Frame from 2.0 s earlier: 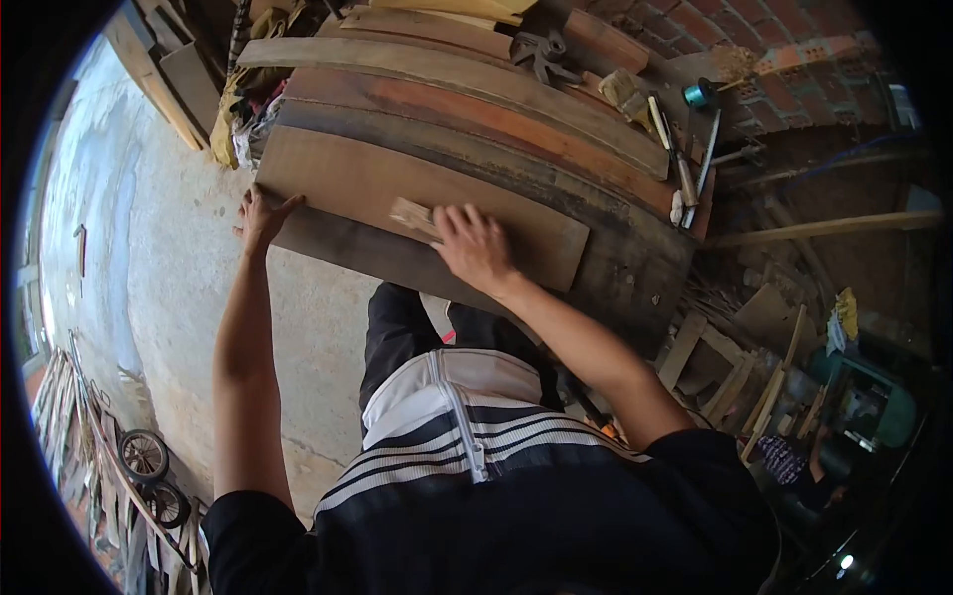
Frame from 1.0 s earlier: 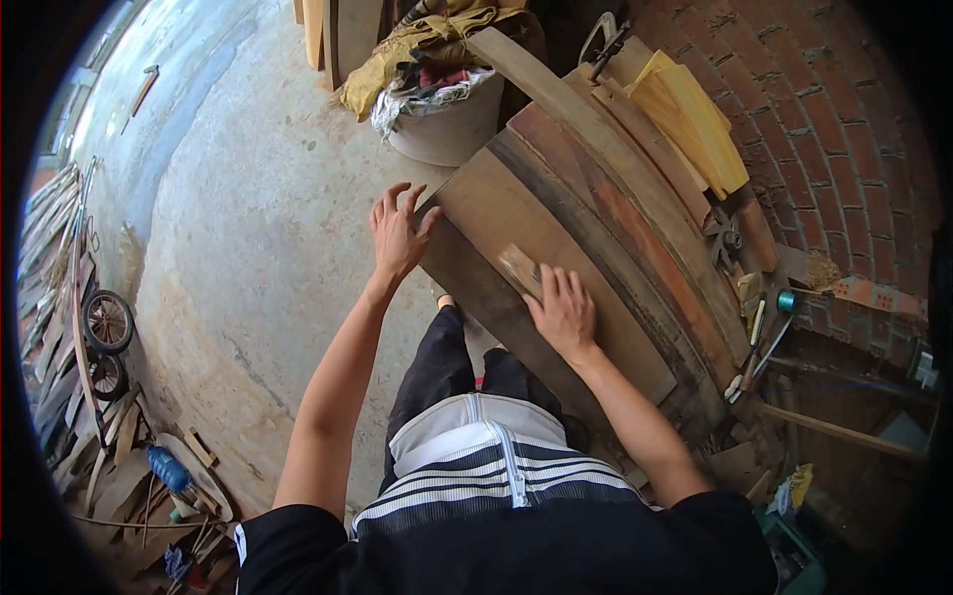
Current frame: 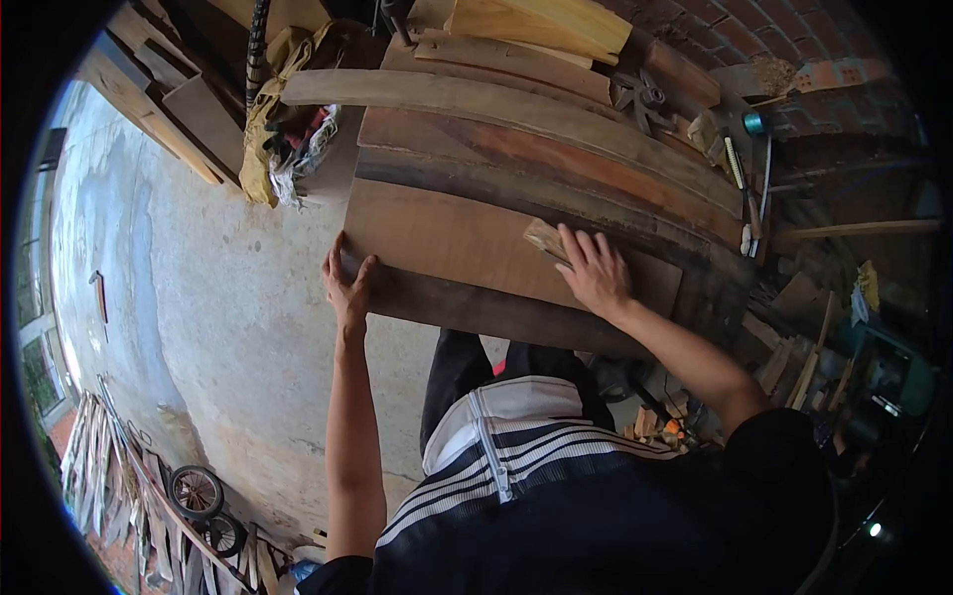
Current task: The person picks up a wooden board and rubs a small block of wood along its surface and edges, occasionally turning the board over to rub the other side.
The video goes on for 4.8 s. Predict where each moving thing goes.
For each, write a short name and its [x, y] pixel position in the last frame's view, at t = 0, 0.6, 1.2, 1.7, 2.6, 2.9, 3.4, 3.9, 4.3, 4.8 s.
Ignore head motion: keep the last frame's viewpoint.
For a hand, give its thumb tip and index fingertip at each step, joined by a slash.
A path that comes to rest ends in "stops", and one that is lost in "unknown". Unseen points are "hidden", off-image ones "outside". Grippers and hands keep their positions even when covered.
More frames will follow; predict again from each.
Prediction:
thin brown wooden board: [509, 250] [537, 260] [536, 261] [517, 252] [501, 251] [528, 252] [522, 255] [508, 252] [493, 252] [521, 257]
small wooden sanding block: [552, 242] [624, 236] [419, 258] [592, 291] [586, 244] [378, 193] [674, 260] [408, 198] [426, 236] [364, 237]
right hand: [559, 269]/[562, 226] [620, 264]/[641, 234] [450, 285]/[449, 245] [595, 317]/[604, 278] [588, 270]/[599, 231] [393, 221]/[392, 181] [666, 282]/[686, 255] [422, 225]/[416, 183] [438, 262]/[423, 221] [384, 259]/[379, 222]

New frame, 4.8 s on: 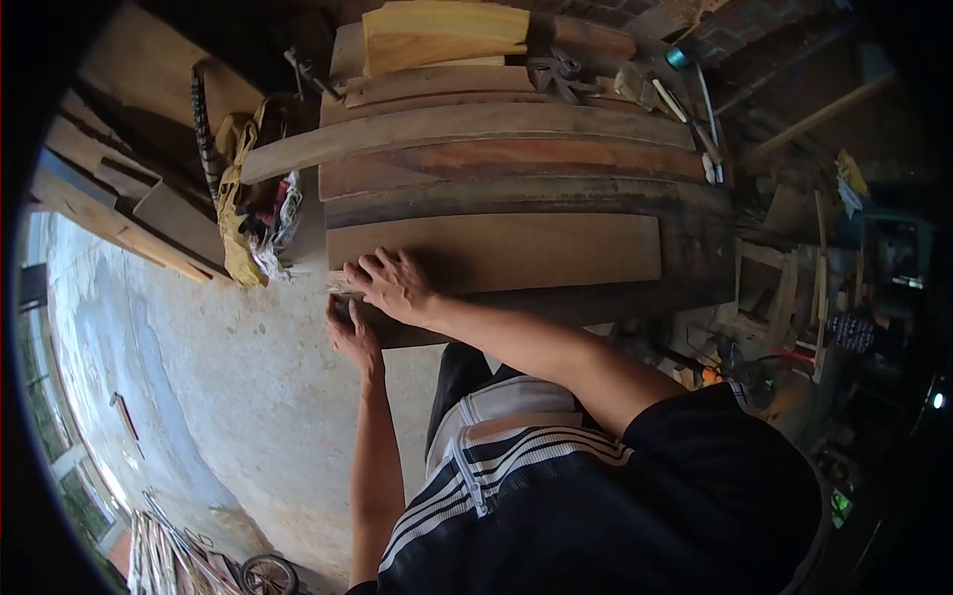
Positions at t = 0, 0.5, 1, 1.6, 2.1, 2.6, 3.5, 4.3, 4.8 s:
thin brown wooden board: [494, 253] [526, 248] [523, 243] [520, 222] [521, 242] [519, 244] [505, 263] [515, 258] [517, 256]
small wooden sanding block: [350, 281] [695, 228] [692, 240] [692, 240] [692, 240] [692, 240] [692, 240] [692, 240] [689, 229]
left hand: [353, 302]/[333, 294] [358, 293]/[325, 281] [347, 276]/[331, 259] [284, 258]/[302, 240] [305, 281]/[313, 266] [314, 286]/[323, 279] [337, 291]/[338, 277] [316, 285]/[321, 277] [360, 279]/[334, 273]
right hand: [373, 295]/[358, 263] [690, 238]/[712, 224] [648, 247]/[669, 237] [705, 225]/[691, 219] [680, 248]/[664, 242] [663, 258]/[649, 262] [649, 293]/[652, 303] [650, 262]/[662, 260] [682, 247]/[717, 232]

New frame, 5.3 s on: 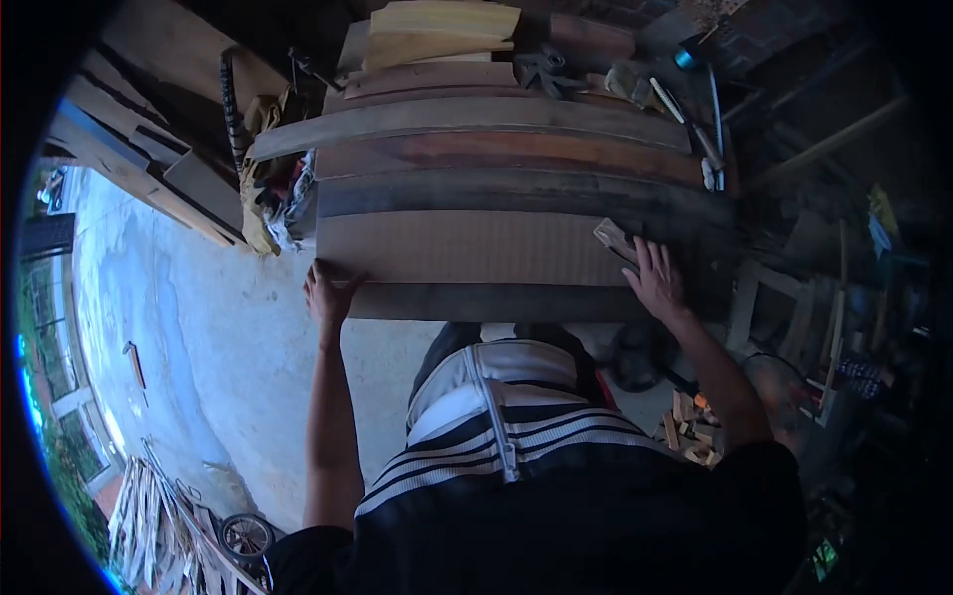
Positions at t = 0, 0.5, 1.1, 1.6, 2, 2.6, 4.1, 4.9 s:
thin brown wooden board: [479, 247] [467, 247] [448, 244] [458, 244] [471, 244] [485, 245] [463, 249] [494, 246]
small wooden sanding block: [621, 245] [334, 231] [305, 242] [390, 260] [370, 256] [350, 246] [363, 272] [478, 236]
left hand: [364, 277]/[316, 259] [353, 279]/[307, 263] [329, 281]/[313, 266] [326, 279]/[316, 270] [329, 279]/[323, 267] [331, 279]/[304, 270] [313, 293]/[317, 268] [357, 274]/[323, 265]
right hand: [636, 270]/[648, 238] [353, 247]/[345, 218] [318, 258]/[305, 230] [403, 280]/[390, 243] [389, 273]/[379, 242] [372, 259]/[361, 229] [385, 281]/[368, 258] [492, 258]/[492, 225]

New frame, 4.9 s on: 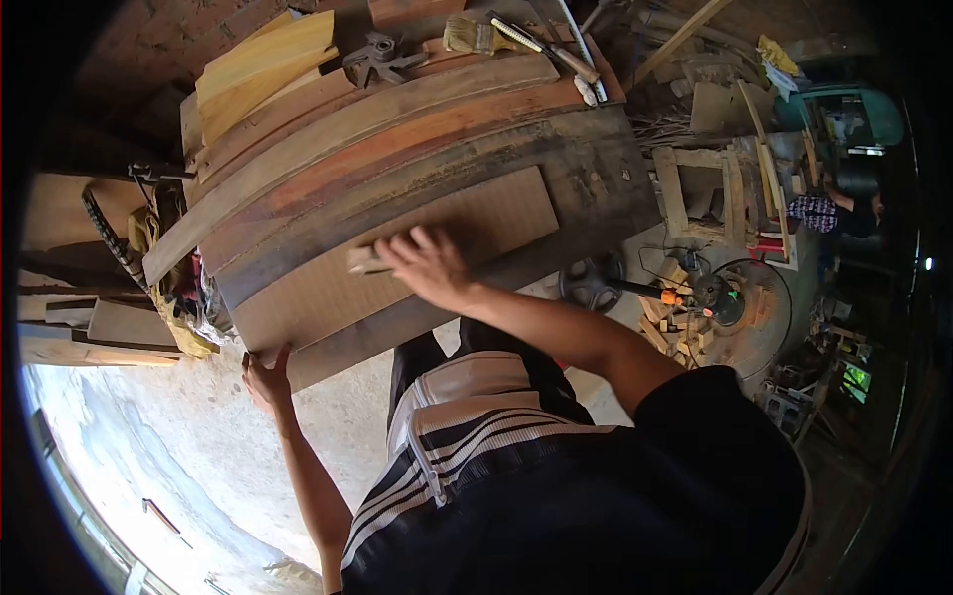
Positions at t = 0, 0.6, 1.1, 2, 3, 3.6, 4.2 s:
thin brown wooden board: [398, 259] [403, 254] [379, 256] [391, 258] [387, 278] [377, 266] [359, 261]
small wooden sanding block: [377, 259] [577, 162] [587, 173] stops
left hand: [288, 347]/[255, 353] [286, 347]/[253, 346] [262, 349]/[236, 339] [204, 356]/[204, 335] [217, 365]/[211, 349] [197, 362]/[213, 354] [204, 356]/[209, 342]
right hand: [400, 273]/[384, 243] [570, 182]/[592, 155] [542, 180]/[546, 187] [571, 202]/[559, 211] [550, 200]/[540, 206] [563, 190]/[539, 200] [550, 190]/[538, 178]

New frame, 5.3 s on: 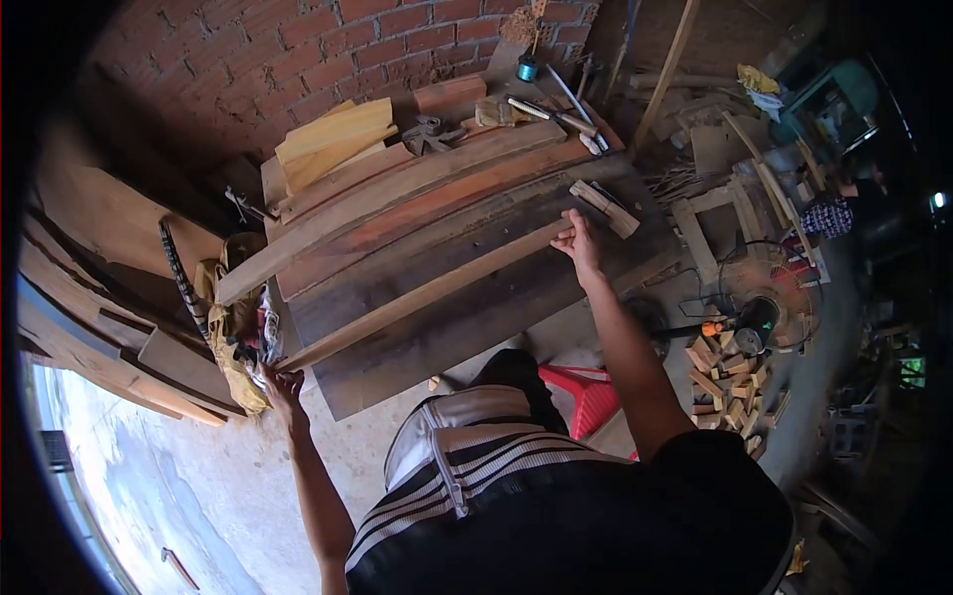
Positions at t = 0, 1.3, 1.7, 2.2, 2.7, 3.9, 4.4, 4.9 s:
thin brown wooden board: [432, 290] [437, 285] [437, 282] [424, 296] [437, 335] [450, 345] [417, 323] [412, 333]
left hand: [259, 369]/[278, 361] [272, 358]/[272, 350] [264, 353]/[273, 347] [296, 364]/[278, 358] [322, 415]/[313, 399] [317, 399]/[315, 391] [242, 384]/[267, 387] [280, 389]/[283, 372]
right hand: [573, 211]/[562, 216] [571, 206]/[562, 213] [569, 202]/[560, 212] [575, 213]/[563, 216] [586, 277]/[584, 258] [587, 292]/[597, 292] [609, 243]/[581, 243] [580, 263]/[576, 257]

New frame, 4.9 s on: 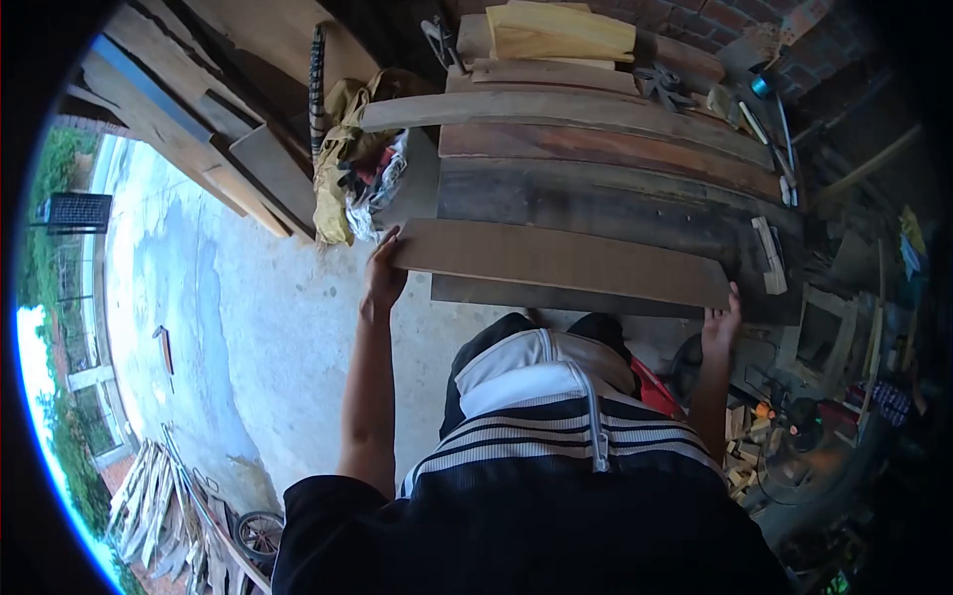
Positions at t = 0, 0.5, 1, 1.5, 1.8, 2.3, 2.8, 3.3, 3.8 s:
thin brown wooden board: [566, 260] [564, 278] [571, 282] [570, 280] [568, 281] [572, 279] [613, 242] [618, 246] [618, 239]
left hand: [392, 241]/[401, 225] [404, 248]/[407, 225] [408, 244]/[413, 222] [403, 250]/[410, 228] [401, 243]/[404, 228] [398, 238]/[408, 227] [358, 198]/[398, 199] [369, 202]/[397, 222] [370, 197]/[395, 212]
right hand: [735, 293]/[732, 283] [706, 324]/[713, 314] [699, 329]/[706, 331] [698, 329]/[707, 331] [693, 327]/[700, 328] [707, 322]/[706, 324] [770, 284]/[740, 275] [752, 268]/[737, 268] [750, 263]/[734, 260]

